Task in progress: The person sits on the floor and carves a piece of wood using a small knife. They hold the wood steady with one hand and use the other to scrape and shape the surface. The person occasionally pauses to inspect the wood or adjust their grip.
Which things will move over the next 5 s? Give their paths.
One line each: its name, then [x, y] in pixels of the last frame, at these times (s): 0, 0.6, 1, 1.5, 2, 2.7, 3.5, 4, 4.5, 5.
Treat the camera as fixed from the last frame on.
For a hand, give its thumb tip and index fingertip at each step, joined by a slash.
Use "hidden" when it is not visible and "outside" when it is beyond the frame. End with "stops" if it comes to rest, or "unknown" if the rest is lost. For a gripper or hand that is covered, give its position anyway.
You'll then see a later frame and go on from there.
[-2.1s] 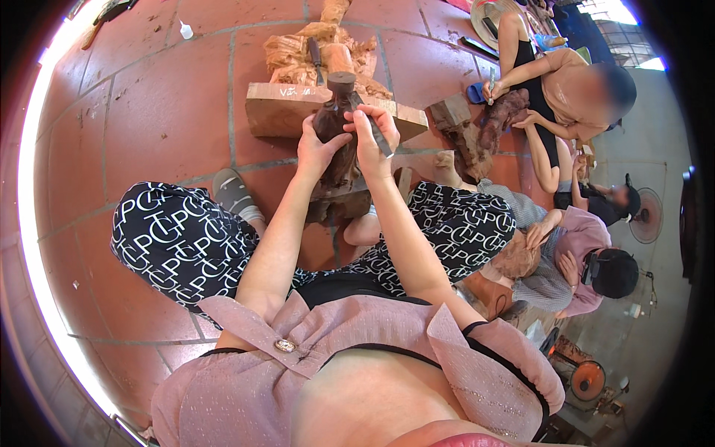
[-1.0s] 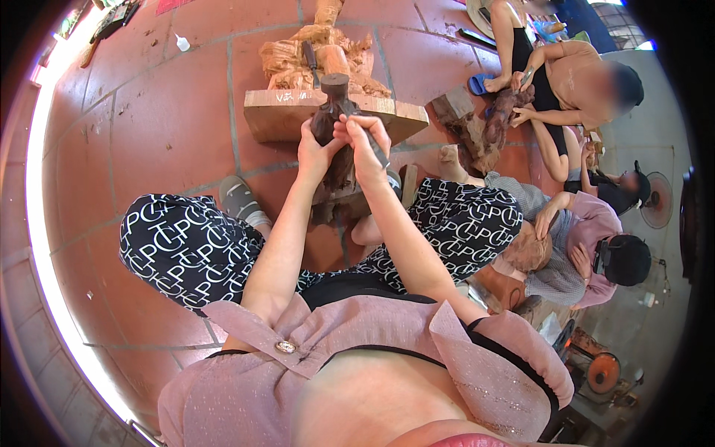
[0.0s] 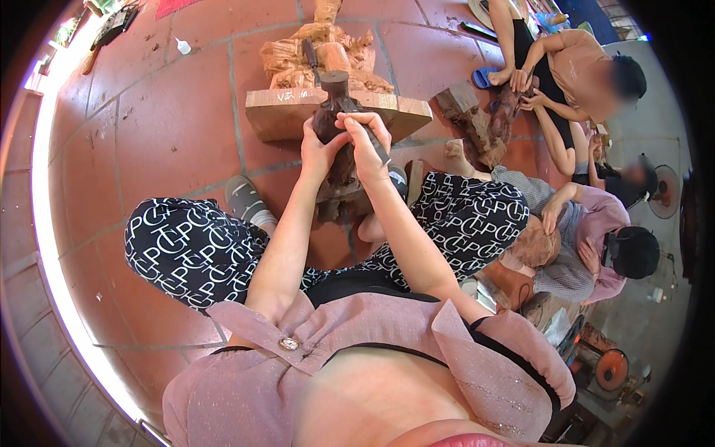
flat metal carving knife: [373, 141] [363, 146] [337, 138] [333, 123] [330, 119] [332, 141] [314, 136] [306, 131] [307, 132] [314, 137]
left hand: [348, 134]/[320, 116] [352, 143]/[331, 121] [346, 154]/[345, 146] [333, 132]/[340, 132] [327, 130]/[336, 129] [325, 137]/[339, 135] [321, 131]/[328, 128] [312, 119]/[321, 116] [310, 122]/[318, 117] [320, 126]/[328, 121]
right hand: [351, 118]/[349, 118] [354, 147]/[360, 113] [346, 160]/[343, 122] [337, 112]/[337, 123] [336, 108]/[336, 122] [342, 113]/[339, 127] [331, 111]/[326, 123] [328, 104]/[322, 119] [326, 110]/[321, 123] [334, 111]/[331, 125]

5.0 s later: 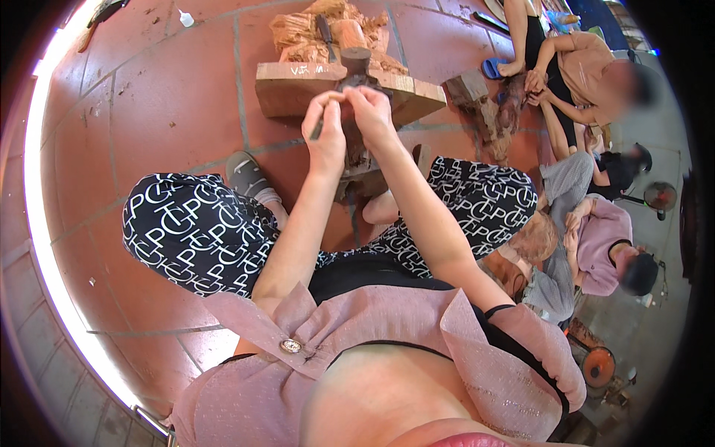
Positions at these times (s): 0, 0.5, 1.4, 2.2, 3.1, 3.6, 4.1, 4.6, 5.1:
flat metal carving knife: [325, 115] [358, 119] [346, 116] [351, 125] [390, 29] [390, 44] [340, 55] [336, 63] [400, 76]
left hand: [333, 103]/[341, 100] [371, 117]/[360, 96] [359, 111]/[354, 93] [366, 119]/[354, 103] [398, 27]/[379, 20] [401, 51]/[379, 42] [368, 41]/[356, 38] [354, 37]/[354, 34] [343, 71]/[334, 49]
right hand: [347, 89]/[343, 104] [363, 89]/[359, 96] [357, 86]/[350, 98] [358, 98]/[351, 107] [362, 65]/[378, 64] [359, 78]/[369, 75] [338, 75]/[344, 67] [335, 75]/[340, 71] [377, 91]/[375, 89]

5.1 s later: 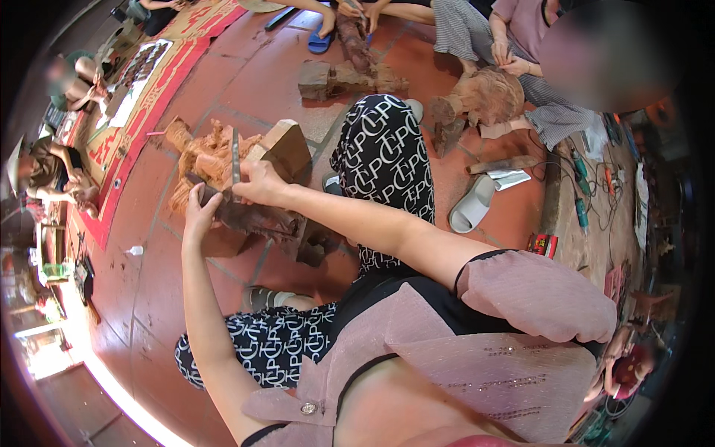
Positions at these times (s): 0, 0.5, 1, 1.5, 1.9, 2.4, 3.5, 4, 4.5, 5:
flat metal carving knife: [236, 162] [242, 150] [264, 121] [259, 120] [256, 132] [266, 134] [270, 176] [267, 180] [267, 173] [264, 180]
left hand: [219, 194]/[206, 185] [213, 188]/[193, 191] [257, 209]/[254, 209] [260, 204]/[254, 206] [263, 205]/[254, 208] [265, 213]/[260, 212] [269, 234]/[249, 231] [298, 217]/[260, 207] [300, 206]/[259, 197] [301, 207]/[262, 197]
right hand: [236, 187]/[236, 186] [235, 176]/[238, 166] [252, 134]/[252, 130] [249, 133]/[250, 132] [251, 147]/[251, 145] [259, 151]/[258, 147] [257, 193]/[263, 187] [255, 204]/[260, 198] [255, 193]/[262, 193] [256, 192]/[263, 192]

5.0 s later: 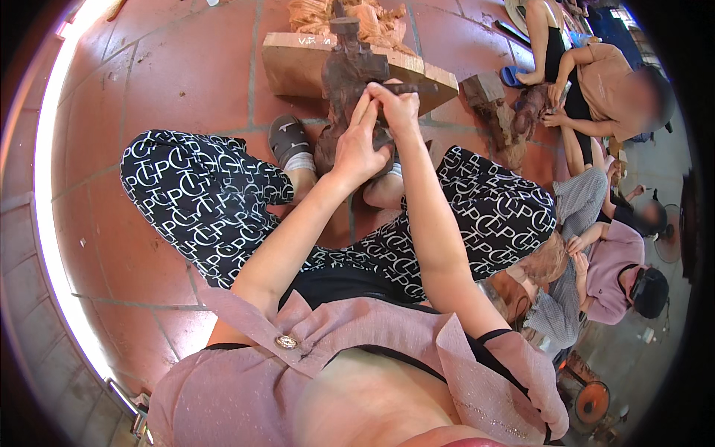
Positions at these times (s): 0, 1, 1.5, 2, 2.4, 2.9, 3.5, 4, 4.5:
flat metal carving knife: [391, 89] [397, 89] [399, 93] [393, 94] [396, 92] [400, 92] [436, 94] [404, 101] [409, 99]
left hand: [389, 145]/[376, 97] [381, 144]/[371, 94] [385, 151]/[380, 98] [378, 148]/[371, 97] [381, 145]/[372, 96] [388, 144]/[380, 95] [379, 140]/[378, 106] [376, 158]/[375, 138] [367, 143]/[361, 113]
right hand: [373, 87]/[377, 94] [369, 85]/[371, 95] [381, 89]/[381, 93] [370, 90]/[370, 98] [373, 90]/[372, 97] [380, 89]/[377, 101] [410, 79]/[407, 83] [380, 88]/[382, 95] [383, 90]/[386, 96]

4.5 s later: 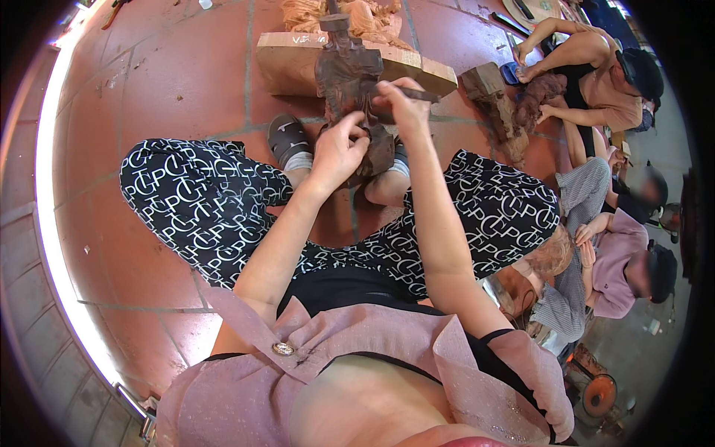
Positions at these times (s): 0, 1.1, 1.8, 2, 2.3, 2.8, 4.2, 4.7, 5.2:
flat metal carving knife: [407, 93] [339, 103] [307, 94] [296, 113] [298, 104] [284, 98] [282, 102] [292, 92] [281, 110]
left hand: [365, 139]/[358, 109] [310, 86]/[321, 86] [316, 107]/[311, 86] [308, 116]/[303, 98] [310, 106]/[306, 90] [299, 87]/[303, 80] [291, 94]/[294, 86] [299, 86]/[300, 80] [290, 104]/[291, 96]
right hand: [380, 84]/[383, 90] [329, 100]/[326, 80] [326, 83]/[324, 89] [311, 97]/[306, 101] [312, 88]/[305, 94] [307, 85]/[300, 89] [302, 91]/[291, 101] [308, 84]/[297, 93] [295, 96]/[286, 108]

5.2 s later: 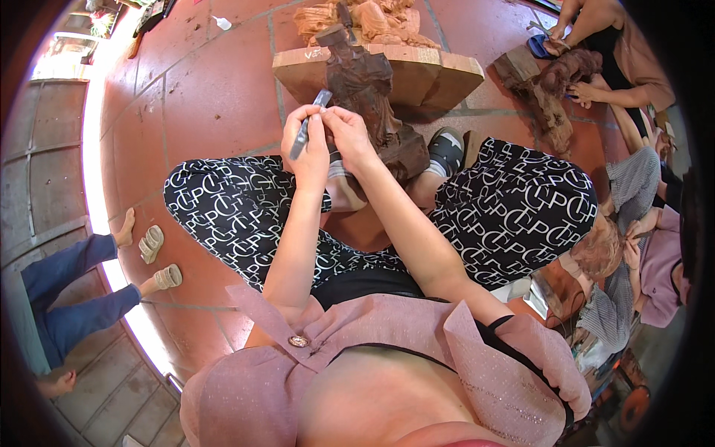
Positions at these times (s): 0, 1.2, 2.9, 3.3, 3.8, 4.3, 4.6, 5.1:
flat metal carving knife: [309, 124] [328, 104] [327, 112] [342, 111] [341, 102] [359, 102] [354, 101] [355, 110]
left hand: [317, 117]/[317, 110] [329, 101]/[337, 97] [331, 108]/[336, 105] [344, 122]/[315, 94] [339, 102]/[339, 92] [357, 98]/[348, 88] [369, 128]/[347, 92] [362, 111]/[363, 113]
right hand: [323, 109]/[316, 121] [342, 87]/[334, 97] [340, 93]/[334, 104] [346, 93]/[343, 102] [345, 81]/[342, 94] [370, 82]/[363, 93] [367, 82]/[361, 96] [362, 91]/[361, 105]

